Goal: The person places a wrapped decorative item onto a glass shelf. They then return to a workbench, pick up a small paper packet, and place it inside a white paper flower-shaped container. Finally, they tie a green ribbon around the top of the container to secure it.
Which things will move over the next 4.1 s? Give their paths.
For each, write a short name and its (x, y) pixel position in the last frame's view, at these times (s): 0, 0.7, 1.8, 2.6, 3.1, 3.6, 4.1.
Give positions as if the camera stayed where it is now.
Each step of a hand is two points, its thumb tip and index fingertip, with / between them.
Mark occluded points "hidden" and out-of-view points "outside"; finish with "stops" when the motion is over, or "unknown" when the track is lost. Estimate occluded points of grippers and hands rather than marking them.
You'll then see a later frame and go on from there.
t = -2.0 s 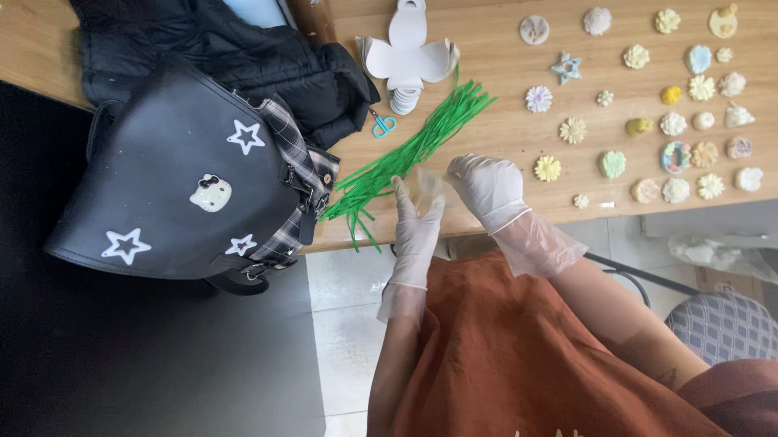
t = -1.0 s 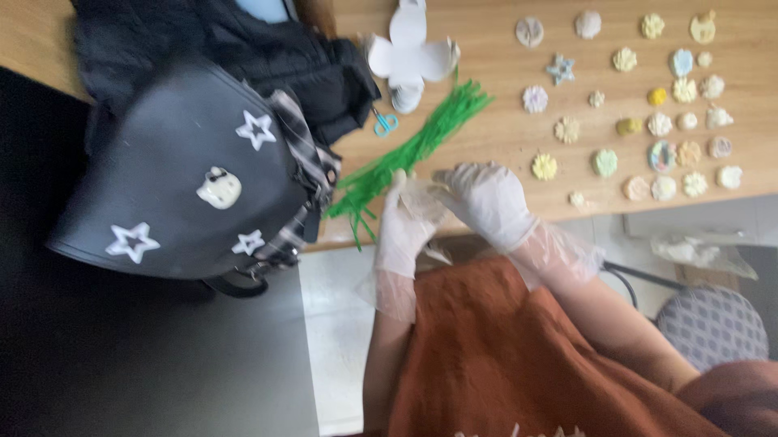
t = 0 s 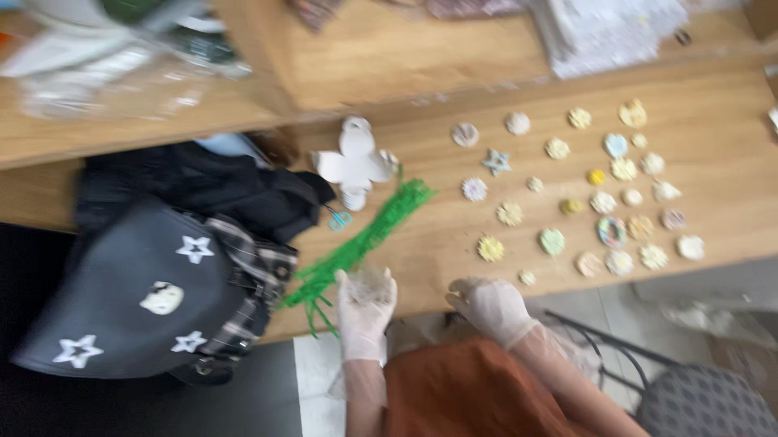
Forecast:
small clear printed packet: (370, 288) (424, 313) (428, 322) (435, 332) (449, 288) (459, 264) (465, 288)
white flower ornament: (603, 203) (603, 203) (603, 203) (617, 194) (628, 188) (523, 307) (497, 301)
left hand: (338, 273)/(357, 269) (402, 293)/(417, 286) (408, 301)/(424, 297) (409, 317)/(426, 307) (424, 274)/(442, 268) (429, 258)/(421, 237) (452, 296)/(422, 253)
right hand: (448, 296)/(453, 290) (640, 256)/(642, 258) (611, 242)/(607, 239) (604, 196)/(621, 188) (611, 189)/(625, 180) (535, 305)/(503, 301) (511, 305)/(495, 292)

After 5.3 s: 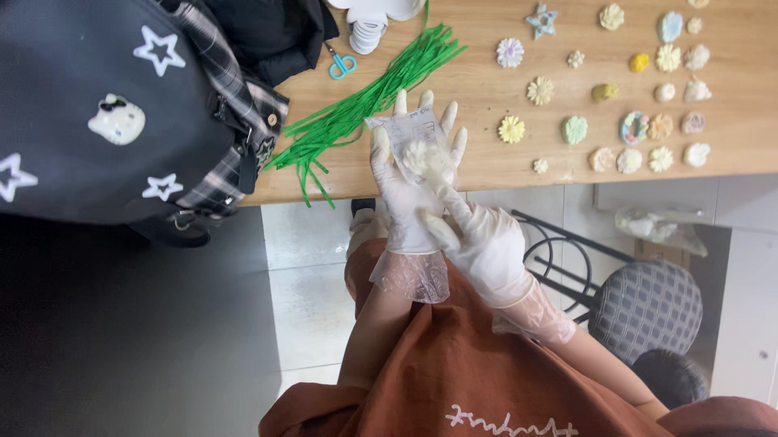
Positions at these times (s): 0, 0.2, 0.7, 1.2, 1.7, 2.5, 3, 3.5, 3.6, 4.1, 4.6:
small clear printed packet: (408, 143) (410, 136) (428, 142) (484, 161) (498, 157) (522, 143) (540, 156) (532, 125) (527, 122) (568, 138) (550, 140)
white flower ornament: (418, 157) (415, 138) (438, 145) hidden hidden hidden hidden hidden (546, 124) (585, 136) (563, 142)
left hand: (374, 132)/(400, 92) (374, 120)/(410, 86) (402, 112)/(466, 106) (445, 176)/(482, 123) (479, 145)/(483, 137) (499, 116)/(504, 113) (531, 136)/(527, 134) (518, 134)/(494, 120) (516, 137)/(512, 130) (553, 139)/(558, 127) (538, 141)/(539, 135)
right hand: (426, 217)/(435, 177) (414, 211)/(429, 172) (464, 195)/(461, 157) (500, 173)/(505, 169) (537, 154)/(534, 145) (555, 135)/(554, 114) (566, 154)/(571, 149) (564, 144)/(542, 129) (548, 159)/(545, 143) (606, 119)/(597, 129) (576, 118)/(568, 135)

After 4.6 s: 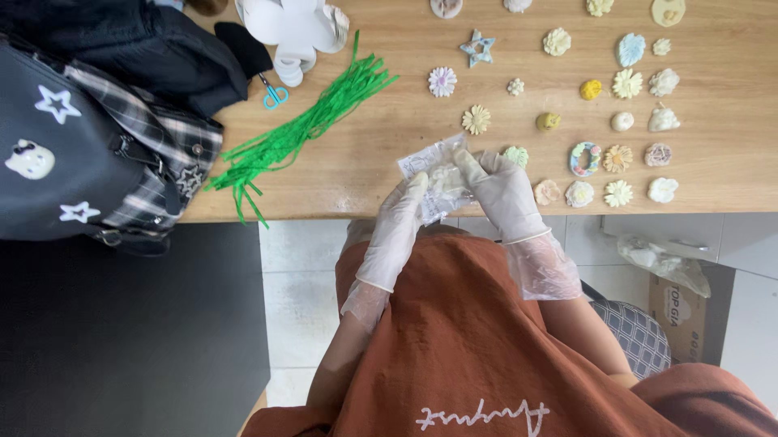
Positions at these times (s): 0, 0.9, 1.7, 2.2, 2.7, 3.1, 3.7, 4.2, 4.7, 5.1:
small clear printed packet: (438, 177) (408, 162) (408, 178) (357, 138) (358, 134) (356, 128) (353, 128) (353, 127) (339, 122) (338, 127)
white flower ornament: (446, 181) (409, 167) (407, 183) (360, 144) (361, 139) (357, 136) (353, 135) (354, 132) (340, 126) (341, 131)
white and green petal-shaped paper box: (294, 22) (295, 22) (345, 122) (366, 141) (367, 135) (365, 134) (363, 134) stops
left hand: (420, 179)/(432, 170) (305, 63)/(292, 66) (337, 161)/(309, 159) (357, 182)/(332, 175) (357, 184)/(334, 179) (353, 189)/(333, 168) (355, 169)/(354, 147) (359, 184)/(358, 169) (348, 172)/(347, 160) (335, 144)/(317, 115)
right hand: (458, 157)/(458, 173) (456, 165)/(446, 182) (462, 183)/(451, 185) (392, 127)/(396, 142) (385, 127)/(395, 136) (370, 162)/(380, 153) (366, 165)/(384, 135) (366, 160)/(395, 127) (356, 159)/(371, 119) (357, 170)/(371, 131)

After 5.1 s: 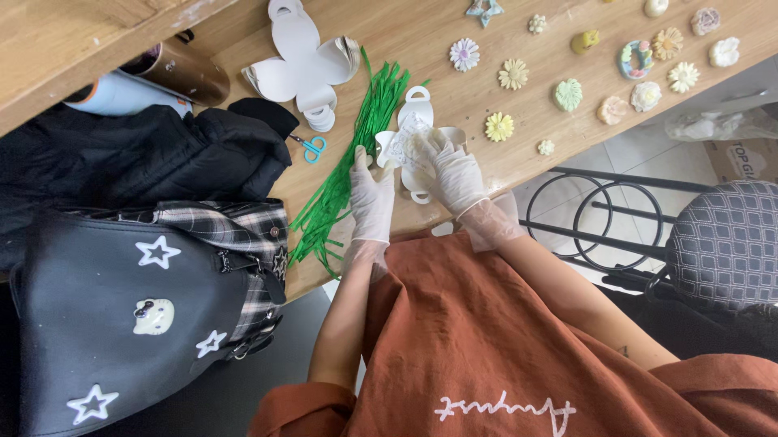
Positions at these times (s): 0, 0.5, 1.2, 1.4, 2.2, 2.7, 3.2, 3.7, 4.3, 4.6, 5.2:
small clear printed packet: (405, 147) (420, 143) (427, 165) (427, 165) (427, 165) (429, 156) hidden hidden hidden hidden hidden
white flower ornament: (410, 149) (426, 144) (428, 166) (428, 166) (428, 166) (430, 160) hidden hidden hidden hidden hidden
white and green petal-shaped paper box: (413, 146) (413, 146) (427, 153) (425, 165) (419, 165) (419, 157) (419, 159) (420, 159) (420, 158) (424, 168) (428, 168)
left hand: (391, 166)/(361, 147) (394, 151)/(362, 136) outside/(631, 146) (644, 264)/(524, 225) (405, 174)/(386, 171) (408, 158)/(394, 140) (422, 181)/(404, 134) (429, 185)/(417, 143) (425, 178)/(419, 144) (426, 174)/(422, 160) (425, 174)/(421, 168)
right hand: (423, 180)/(422, 136) (435, 167)/(441, 125) (447, 120)/(458, 119) (460, 144)/(474, 147) (437, 164)/(461, 151) (429, 163)/(445, 158) (428, 173)/(443, 155) (437, 174)/(438, 158) (427, 170)/(427, 160) (439, 172)/(433, 164) (437, 181)/(453, 129)

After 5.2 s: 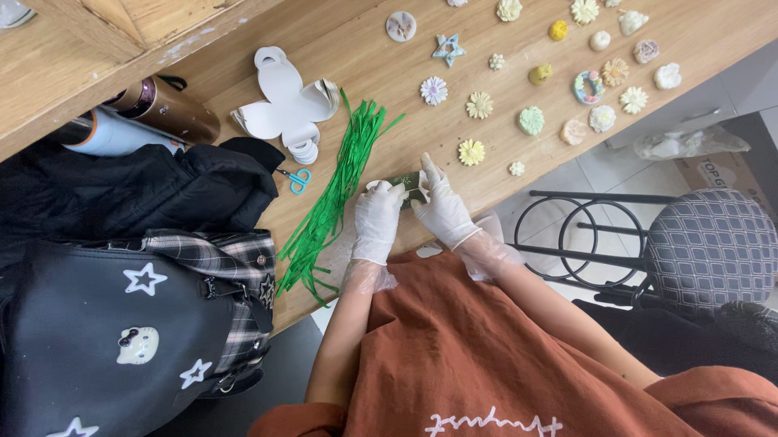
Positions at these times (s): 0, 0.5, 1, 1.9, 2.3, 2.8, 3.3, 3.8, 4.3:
white and green petal-shaped paper box: (406, 191) (406, 188) (404, 190) (409, 190) (416, 186) (415, 188) (409, 181) (397, 174) (399, 181)
left hand: (405, 197)/(401, 192) (409, 194)/(404, 183) (364, 198)/(359, 186) (400, 199)/(395, 176) (408, 195)/(403, 174) (407, 198)/(412, 179) (406, 183)/(411, 182) (376, 213)/(376, 204) (383, 199)/(380, 181)
right hand: (416, 203)/(427, 154) (415, 197)/(406, 175) (415, 198)/(406, 177) (416, 197)/(406, 175) (422, 191)/(416, 170) (423, 186)/(422, 167) (432, 215)/(426, 209) (410, 179)/(399, 145) (415, 192)/(419, 164)

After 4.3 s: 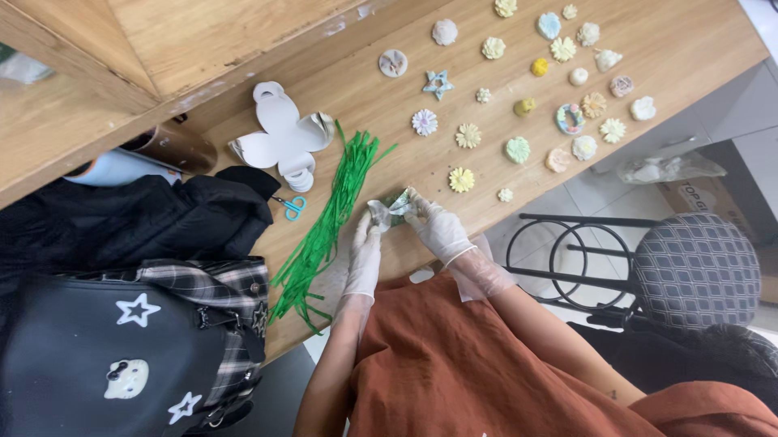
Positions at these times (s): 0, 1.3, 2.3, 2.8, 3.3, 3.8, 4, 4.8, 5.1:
single green ribbon strand: hidden hidden hidden hidden (360, 178) (377, 164) (374, 168) (373, 166) (366, 183)
left hand: (378, 226)/(375, 208) (399, 218)/(393, 200) (371, 229)/(351, 205) (298, 270)/(272, 258) (317, 310)/(294, 302) (363, 254)/(321, 241) (361, 264)/(322, 255) (355, 241)/(310, 230) (346, 233)/(312, 215)
right hand: (410, 219)/(413, 192) (412, 209)/(422, 201) (405, 200)/(415, 192) unknown

